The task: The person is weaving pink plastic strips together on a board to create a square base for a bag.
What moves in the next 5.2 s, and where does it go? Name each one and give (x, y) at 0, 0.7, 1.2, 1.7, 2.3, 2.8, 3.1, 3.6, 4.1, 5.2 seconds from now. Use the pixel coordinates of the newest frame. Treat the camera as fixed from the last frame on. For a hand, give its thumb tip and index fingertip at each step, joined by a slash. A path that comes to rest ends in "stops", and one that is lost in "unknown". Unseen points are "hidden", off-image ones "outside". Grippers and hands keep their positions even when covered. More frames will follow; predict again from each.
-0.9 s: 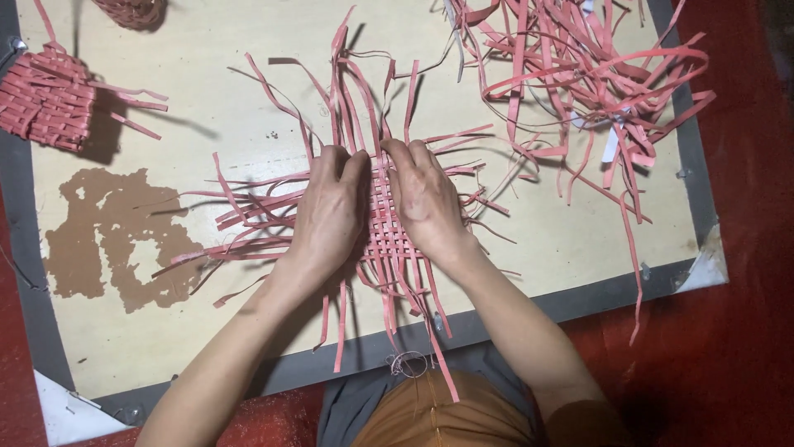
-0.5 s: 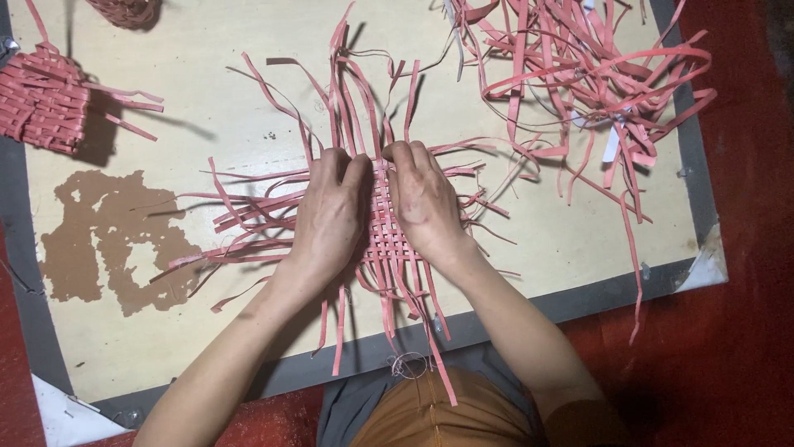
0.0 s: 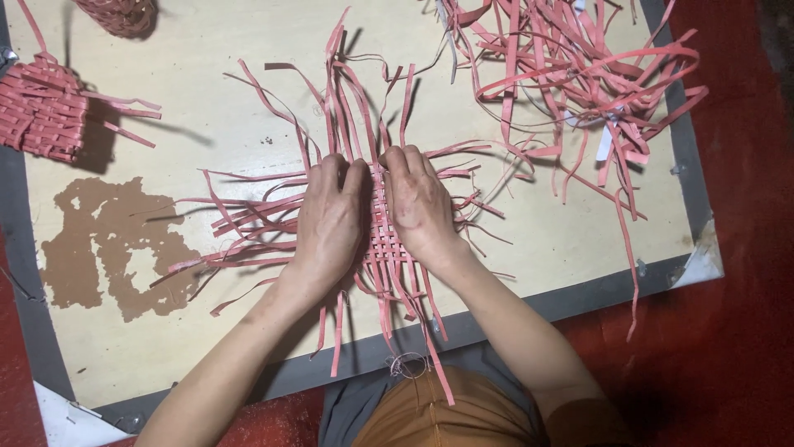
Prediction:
tangled pile of pink strips: (577, 68) (577, 68) (577, 68) (577, 68) (577, 68) (577, 68) (577, 68) (567, 41) (566, 34) (560, 30)
left hand: (351, 194)/(362, 172) (346, 201)/(358, 178) (337, 203)/(335, 171) (330, 211)/(342, 164) (322, 210)/(342, 168) (330, 207)/(345, 170) (336, 204)/(345, 173) (350, 203)/(353, 187) (338, 199)/(345, 188) (341, 197)/(339, 184)
right hand: (388, 177)/(383, 167) (425, 154)/(411, 150) (382, 191)/(378, 164) (384, 195)/(369, 149) (387, 195)/(369, 165) (389, 195)/(371, 167) (575, 97)/(586, 71) (531, 98)/(533, 87) outside outside

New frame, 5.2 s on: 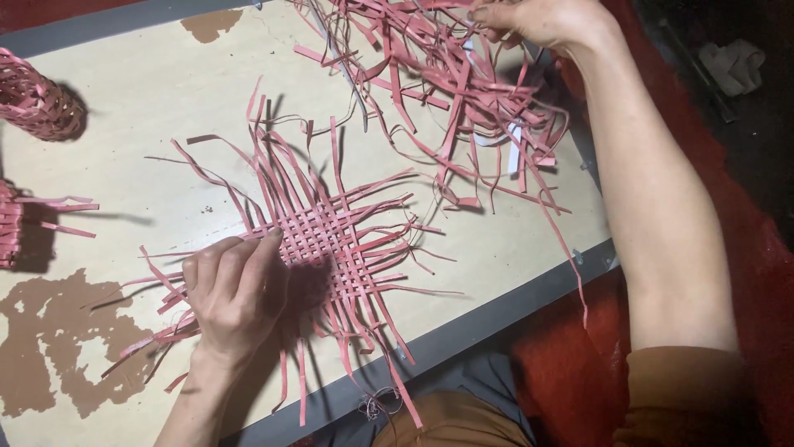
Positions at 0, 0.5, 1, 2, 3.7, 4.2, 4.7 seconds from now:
tangled pile of pink strips: (453, 68) (452, 70) (450, 73) (460, 76) hidden (487, 63) (498, 72)
single pink plastic strip: hidden hidden hidden hidden hidden (554, 28) (627, 54)
left hand: (279, 247)/(273, 236) (262, 245)/(278, 230) (278, 244)/(278, 232) (284, 247)/(284, 235) (424, 141)/(448, 87) (435, 35)/(418, 51) (445, 32)/outside

